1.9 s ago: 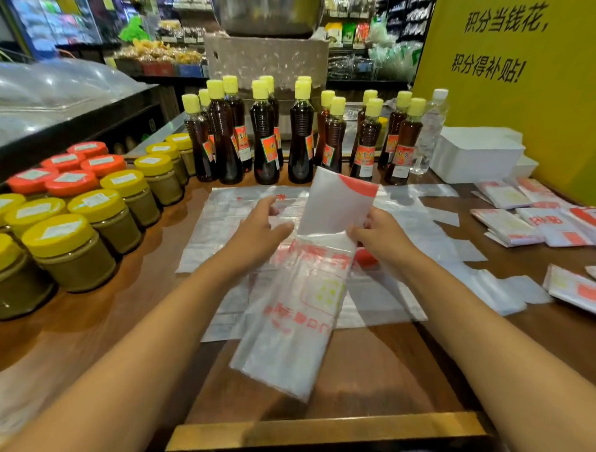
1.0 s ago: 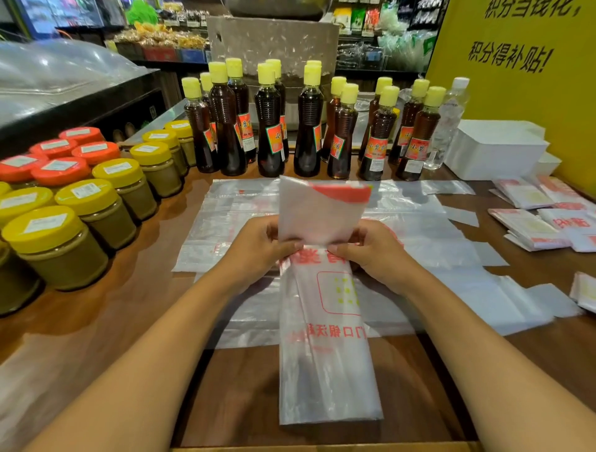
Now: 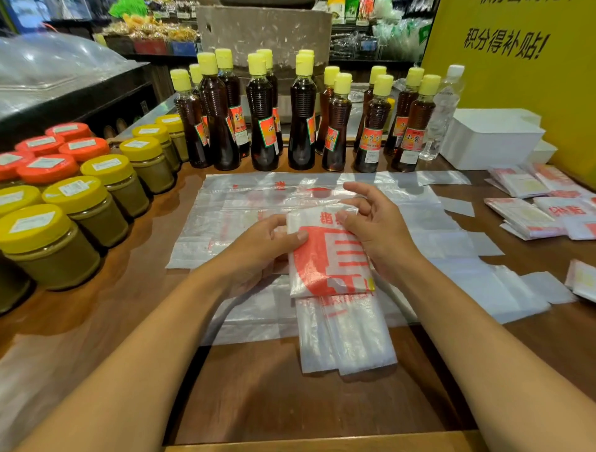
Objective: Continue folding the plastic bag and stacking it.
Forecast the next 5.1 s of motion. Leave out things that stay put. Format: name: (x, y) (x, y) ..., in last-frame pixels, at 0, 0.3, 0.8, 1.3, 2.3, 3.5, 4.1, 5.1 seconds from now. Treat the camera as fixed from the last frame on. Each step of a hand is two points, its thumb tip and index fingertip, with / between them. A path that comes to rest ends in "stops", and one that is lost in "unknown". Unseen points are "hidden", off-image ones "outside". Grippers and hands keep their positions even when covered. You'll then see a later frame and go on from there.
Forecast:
white plastic bag with red print: (335, 280) (335, 267) (330, 266) (324, 279) (316, 206) (309, 265) (317, 251) (349, 321)
left hand: (310, 236)/(308, 226) (320, 247)/(323, 242) (319, 245)/(316, 247) (293, 204)/(308, 228) (307, 228)/(314, 216) (286, 216)/(293, 218) (282, 213)/(284, 203) (319, 261)/(322, 239)
right hand: (337, 212)/(342, 186) (351, 194)/(347, 198) (357, 196)/(357, 206) (340, 205)/(343, 214) (331, 203)/(324, 195) (328, 233)/(327, 221) (344, 214)/(343, 219) (323, 283)/(320, 252)

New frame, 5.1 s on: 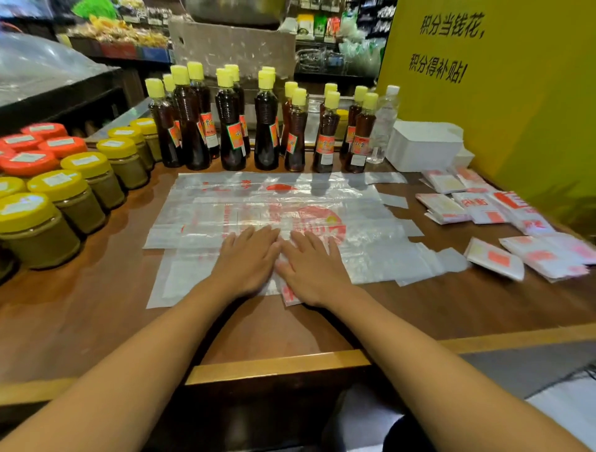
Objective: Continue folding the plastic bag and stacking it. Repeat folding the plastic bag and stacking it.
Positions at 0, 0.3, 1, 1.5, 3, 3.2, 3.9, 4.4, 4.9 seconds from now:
white plastic bag with red print: (296, 282) (376, 268) (408, 280) (445, 278) (461, 301) (471, 290) (498, 283) stops
white plastic bag with red print: (284, 228) (284, 228) (284, 228) (284, 228) (284, 228) (284, 228) (284, 228) (284, 228) (264, 232)
small folded plastic bag with red square: (495, 258) (495, 258) (495, 258) (511, 265) (481, 234) stops
left hand: (275, 240)/(279, 224) (279, 249)/(277, 231) (394, 245)/(384, 228) (391, 246)/(379, 222) (385, 247)/(368, 248) (379, 250)/(362, 246) (342, 227)/(344, 214) (266, 274)/(258, 235) (265, 275)/(264, 237)
right hand: (278, 258)/(277, 234) (367, 251)/(365, 232) (407, 258)/(406, 237) (447, 257)/(445, 237) (452, 289)/(444, 260) (465, 270)/(474, 246) (359, 252)/(358, 231) (290, 275)/(289, 235) (295, 264)/(294, 235)

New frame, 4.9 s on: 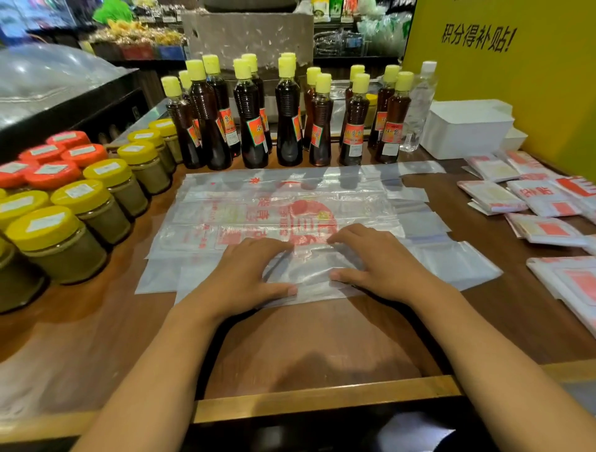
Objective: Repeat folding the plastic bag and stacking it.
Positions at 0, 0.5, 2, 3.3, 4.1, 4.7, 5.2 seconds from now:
left hand: (297, 286)/(294, 243) (294, 265)/(298, 266) (196, 258)/(188, 266) (285, 257)/(277, 247) (257, 253)/(240, 230) (281, 258)/(279, 232) (294, 261)/(287, 241)
right hand: (329, 272)/(326, 239) (337, 246)/(339, 249) (397, 215)/(403, 211) (324, 236)/(331, 232) (347, 236)/(355, 219) (291, 204)/(291, 193) (293, 199)/(292, 198)

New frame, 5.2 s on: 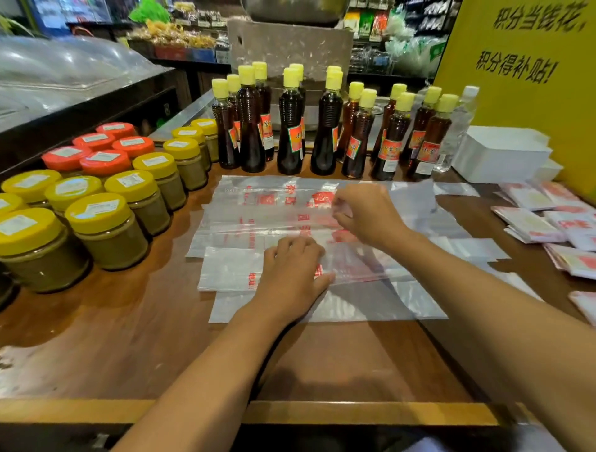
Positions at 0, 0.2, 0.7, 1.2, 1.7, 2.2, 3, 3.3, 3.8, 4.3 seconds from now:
white plastic bag with red print: (324, 246) (328, 258) (325, 259) (323, 262) (328, 263) (328, 266) (322, 265) (321, 262) (321, 262) (331, 262)
left hand: (334, 270)/(326, 249) (320, 262)/(328, 247) (310, 255)/(300, 232) (302, 252)/(292, 236) (319, 249)/(316, 228) (317, 248)/(305, 223) (301, 239)/(297, 221) (285, 240)/(263, 217) (267, 239)/(250, 209) (316, 251)/(306, 220)
right hand: (334, 208)/(333, 207) (340, 240)/(338, 240) (337, 252)/(335, 244) (333, 260)/(336, 247) (333, 264)/(339, 251) (337, 256)/(348, 230) (312, 254)/(323, 230) (311, 255)/(327, 229) (315, 255)/(332, 228) (350, 246)/(350, 225)

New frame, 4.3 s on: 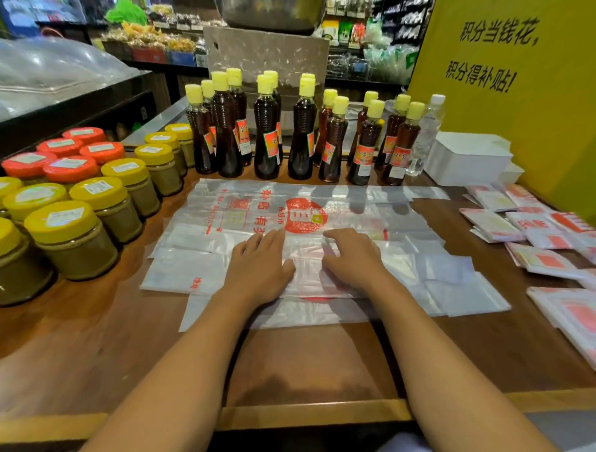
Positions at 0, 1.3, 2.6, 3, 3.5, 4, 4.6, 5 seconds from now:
white plastic bag with red print: (305, 266) (306, 277) (316, 291) (316, 289) (317, 294) (311, 295) (315, 294) (293, 294)
left hand: (290, 255)/(281, 225) (307, 299)/(312, 264) (302, 288)/(310, 261) (304, 289)/(295, 256) (299, 290)/(303, 259) (229, 290)/(214, 263) (238, 273)/(233, 235) (347, 270)/(358, 248)
right hand: (323, 250)/(324, 229) (318, 304)/(304, 276) (322, 296)/(315, 267) (384, 291)/(395, 260) (299, 283)/(291, 258) (285, 296)/(290, 268) (287, 292)/(291, 264) (390, 265)/(378, 245)

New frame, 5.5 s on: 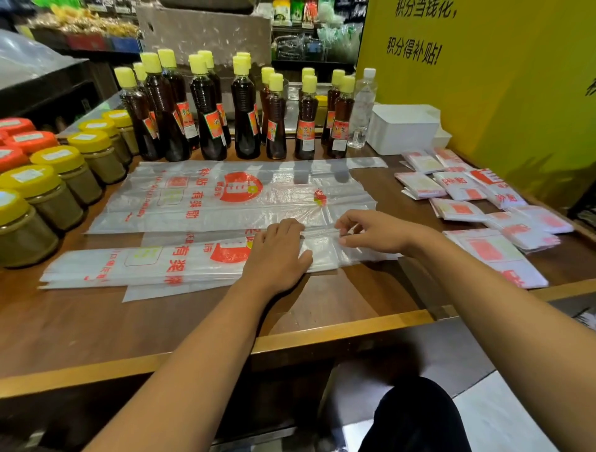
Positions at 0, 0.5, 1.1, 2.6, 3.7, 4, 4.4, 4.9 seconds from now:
white plastic bag with red print: (233, 257) (232, 257) (228, 259) (224, 262) (215, 264) (203, 270) (203, 278) (199, 279)
left hand: (307, 247)/(303, 225) (310, 249)/(301, 225) (313, 253)/(309, 226) (282, 248)/(289, 230) (296, 267)/(301, 250) (293, 270)/(300, 259) (282, 265)/(293, 248) (267, 250)/(274, 239)
right hand: (338, 240)/(332, 232) (346, 233)/(345, 234) (316, 228)/(308, 220) (318, 238)/(321, 226) (325, 228)/(328, 215) (297, 237)/(297, 230) (309, 231)/(303, 228) (305, 247)/(295, 239)

